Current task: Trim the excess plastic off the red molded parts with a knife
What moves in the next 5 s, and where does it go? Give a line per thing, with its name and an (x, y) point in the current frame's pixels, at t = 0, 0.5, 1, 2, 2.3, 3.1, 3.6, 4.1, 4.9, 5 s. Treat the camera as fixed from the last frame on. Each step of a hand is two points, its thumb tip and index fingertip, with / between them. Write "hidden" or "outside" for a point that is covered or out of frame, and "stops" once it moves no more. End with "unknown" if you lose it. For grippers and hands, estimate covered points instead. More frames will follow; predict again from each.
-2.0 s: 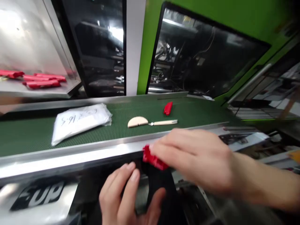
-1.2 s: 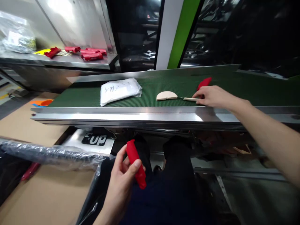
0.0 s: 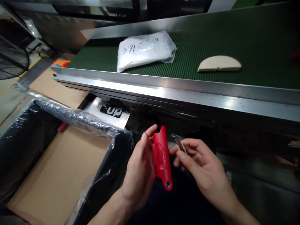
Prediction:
red molded plastic part: (162, 157) (158, 179) (157, 187) (159, 187) (161, 187) (156, 173) (156, 168) (160, 181) (162, 188) (160, 189)
slim cream-handled trimming knife: (181, 146) (175, 140) (173, 153) (179, 154) (179, 154) (185, 182) (199, 167) (199, 152) (195, 146) (187, 159)
left hand: (145, 132)/(157, 126) (157, 149)/(166, 155) (156, 158)/(167, 166) (157, 156)/(169, 165) (160, 158)/(171, 169) (153, 140)/(164, 150) (172, 144)/(165, 144) (187, 174)/(170, 166) (185, 191)/(176, 185) (178, 178)/(178, 180)
right hand: (179, 151)/(178, 145) (190, 154)/(175, 140) (194, 164)/(173, 153) (203, 167)/(178, 155) (206, 169)/(181, 157) (197, 192)/(173, 186) (218, 186)/(198, 178) (212, 171)/(189, 156) (219, 163)/(202, 152) (214, 176)/(192, 164)

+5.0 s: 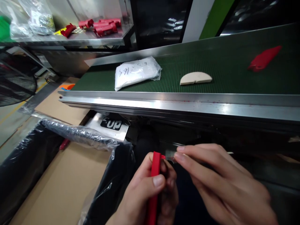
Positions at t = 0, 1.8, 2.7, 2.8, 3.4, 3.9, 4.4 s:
red molded plastic part: (154, 187) (158, 205) (150, 105) (173, 57) (166, 81) stops
red molded plastic part: (265, 58) (265, 58) (265, 58) (265, 58) (250, 48) (160, 155) (160, 186)
slim cream-handled trimming knife: (175, 159) (188, 143) (247, 122) (289, 68) (289, 81) (212, 167) (168, 147)
left hand: (164, 171)/(167, 175) (157, 170)/(176, 194) (168, 80)/(166, 73) (178, 63)/(181, 47) (163, 58)/(165, 64) (150, 140)/(150, 127) (156, 159)/(165, 157)
right hand: (197, 170)/(176, 161) (203, 158)/(190, 147) (233, 121)/(229, 102) (273, 63)/(270, 51) (288, 65)/(258, 54) (190, 173)/(186, 139) (189, 158)/(170, 146)

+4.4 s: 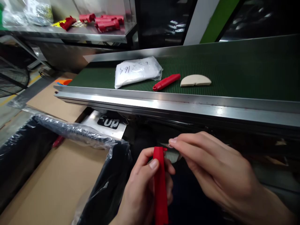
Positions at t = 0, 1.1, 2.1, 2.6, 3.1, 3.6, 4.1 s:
red molded plastic part: (160, 184) (157, 183) (160, 184) (164, 185) (164, 190) (165, 192) (165, 203)
slim cream-handled trimming knife: (169, 146) (167, 175) (192, 152) (193, 153) (182, 158) (180, 160) (188, 151)
left hand: (156, 157)/(165, 156) (154, 151)/(159, 151) (178, 172)/(166, 164) (178, 172)/(168, 164) (176, 179)/(173, 172) (174, 178)/(175, 171) (157, 171)/(183, 177)
right hand: (188, 157)/(172, 145) (187, 182)/(165, 173) (197, 164)/(178, 153) (195, 164)/(179, 154) (202, 172)/(183, 160) (199, 172)/(181, 162) (205, 170)/(187, 162)

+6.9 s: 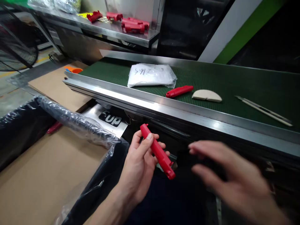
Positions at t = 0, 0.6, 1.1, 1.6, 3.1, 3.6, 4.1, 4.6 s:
red molded plastic part: (157, 151) (170, 145) (175, 148) (176, 149) hidden (137, 130) (143, 149) (152, 148)
small clear plastic bag: hidden hidden hidden hidden hidden (163, 94) (161, 144) (171, 146)
left hand: (153, 134)/(150, 133) (151, 144)/(154, 137) (156, 150)/(154, 145) (158, 150)/(156, 145) unknown
right hand: (203, 161)/(199, 143) (198, 166)/(194, 154) (201, 157)/(199, 146) (202, 154)/(197, 145) (160, 74)/(162, 74) (157, 91)/(155, 94) (161, 145)/(159, 143) (176, 152)/(174, 153)

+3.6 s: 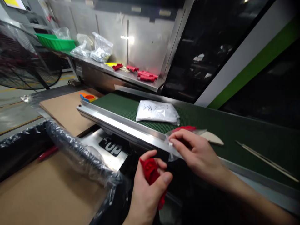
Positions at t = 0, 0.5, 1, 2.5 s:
red molded plastic part: (153, 178) (160, 204) (168, 201) outside
small clear plastic bag: (177, 142) (180, 198) (191, 202) (189, 220)
left hand: (168, 171)/(154, 156) (173, 192)/(159, 183) (170, 199)/(167, 188) (173, 198)/(171, 204)
right hand: (172, 139)/(169, 141) (175, 199)/(172, 195) (192, 209)/(190, 211) outside

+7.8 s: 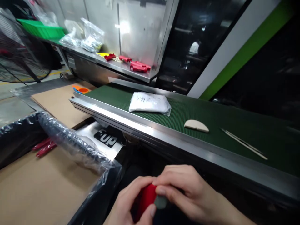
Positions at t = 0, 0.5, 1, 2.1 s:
red molded plastic part: (148, 198) (138, 188) (129, 180) (176, 199)
small clear plastic bag: hidden hidden (167, 111) (184, 205)
right hand: (160, 188)/(154, 192) (159, 107)/(161, 106) (165, 114)/(167, 122) (178, 207)/(173, 205)

